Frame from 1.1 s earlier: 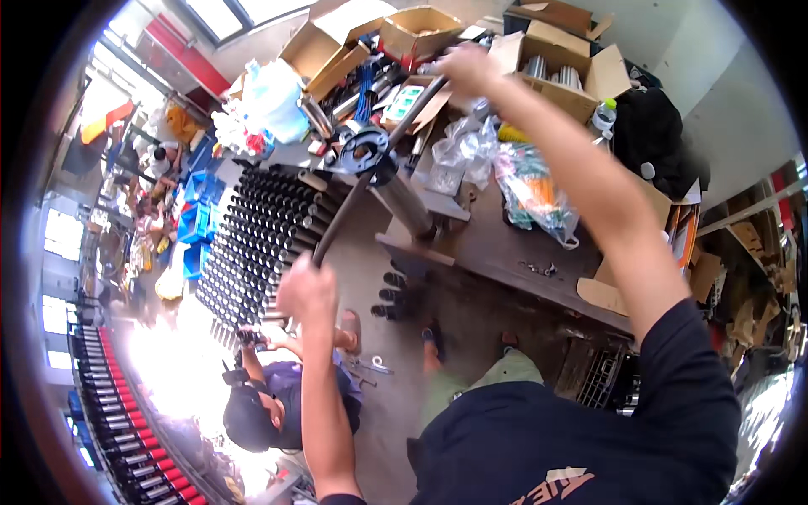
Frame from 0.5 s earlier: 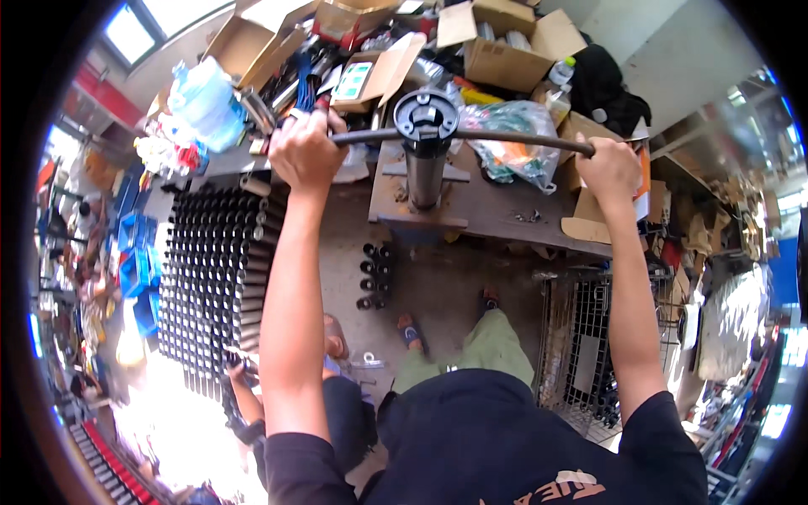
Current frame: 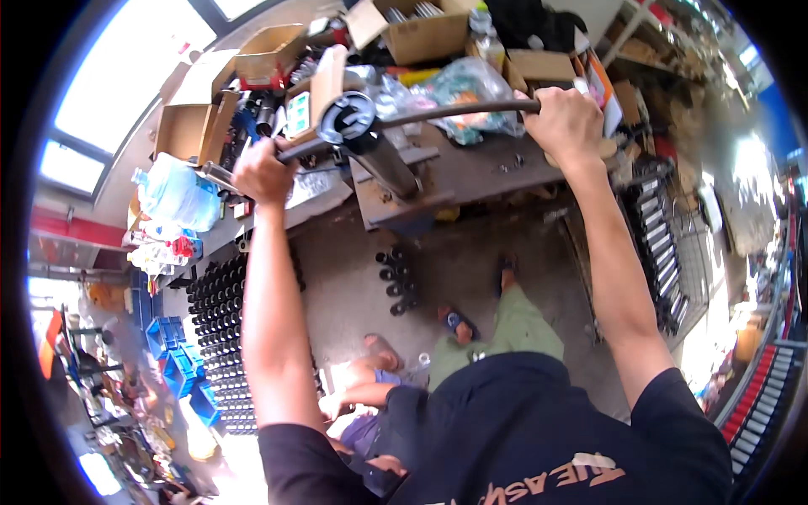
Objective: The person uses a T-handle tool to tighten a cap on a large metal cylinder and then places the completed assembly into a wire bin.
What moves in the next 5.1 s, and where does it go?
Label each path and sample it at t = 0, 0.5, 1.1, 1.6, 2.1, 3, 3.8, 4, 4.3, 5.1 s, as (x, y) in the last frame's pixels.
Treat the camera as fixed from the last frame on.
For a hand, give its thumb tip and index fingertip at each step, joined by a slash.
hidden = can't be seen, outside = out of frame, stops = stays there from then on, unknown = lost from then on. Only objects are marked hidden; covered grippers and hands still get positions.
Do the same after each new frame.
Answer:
steel cylinder with black caps: (379, 158) (361, 150) (373, 216) (448, 210) (438, 189) (416, 231) (400, 234) (401, 231) (401, 230) (409, 231)
long dark metal rod: (398, 122) (456, 122) (533, 143) (465, 171) (456, 176) stops
left hand: (277, 138)/(271, 155) (392, 182)/(394, 158) (388, 243)/(353, 248) (403, 208)/(452, 190) (393, 194)/(460, 156) (382, 245)/(426, 196) (369, 249)/(402, 202) (366, 252)/(415, 219) (367, 242)/(404, 201) (372, 235)/(407, 203)
right hand: (527, 104)/(541, 109) (511, 143)/(522, 144) (597, 183)/(604, 187) (499, 212)/(508, 221) (485, 209)/(491, 219) (482, 205)/(479, 217) (534, 229)/(535, 235) (531, 238)/(534, 242) (524, 237)/(526, 238) (526, 242)/(529, 242)

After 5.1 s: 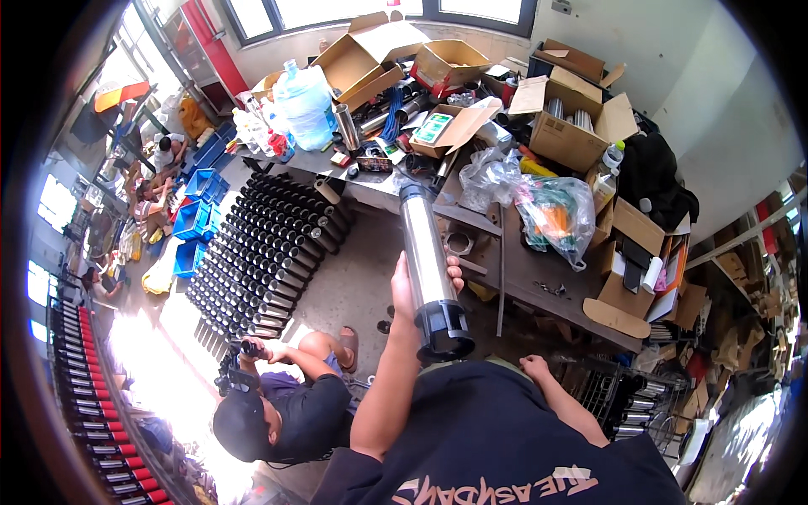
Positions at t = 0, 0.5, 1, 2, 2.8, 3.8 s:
steel cylinder with black caps: (429, 268) (433, 271) (443, 260) (467, 250) (453, 239) (644, 424)
left hand: (404, 250)/(442, 248) (416, 248)/(456, 256) (421, 234)/(464, 250) (439, 240)/(490, 240) (429, 235)/(476, 244) (477, 361)/(467, 352)
right hand: (519, 359)/(522, 361) (490, 324)/(505, 312) (516, 343)/(531, 343) (528, 361)/(536, 362) (521, 359)/(531, 358) (630, 415)/(623, 424)

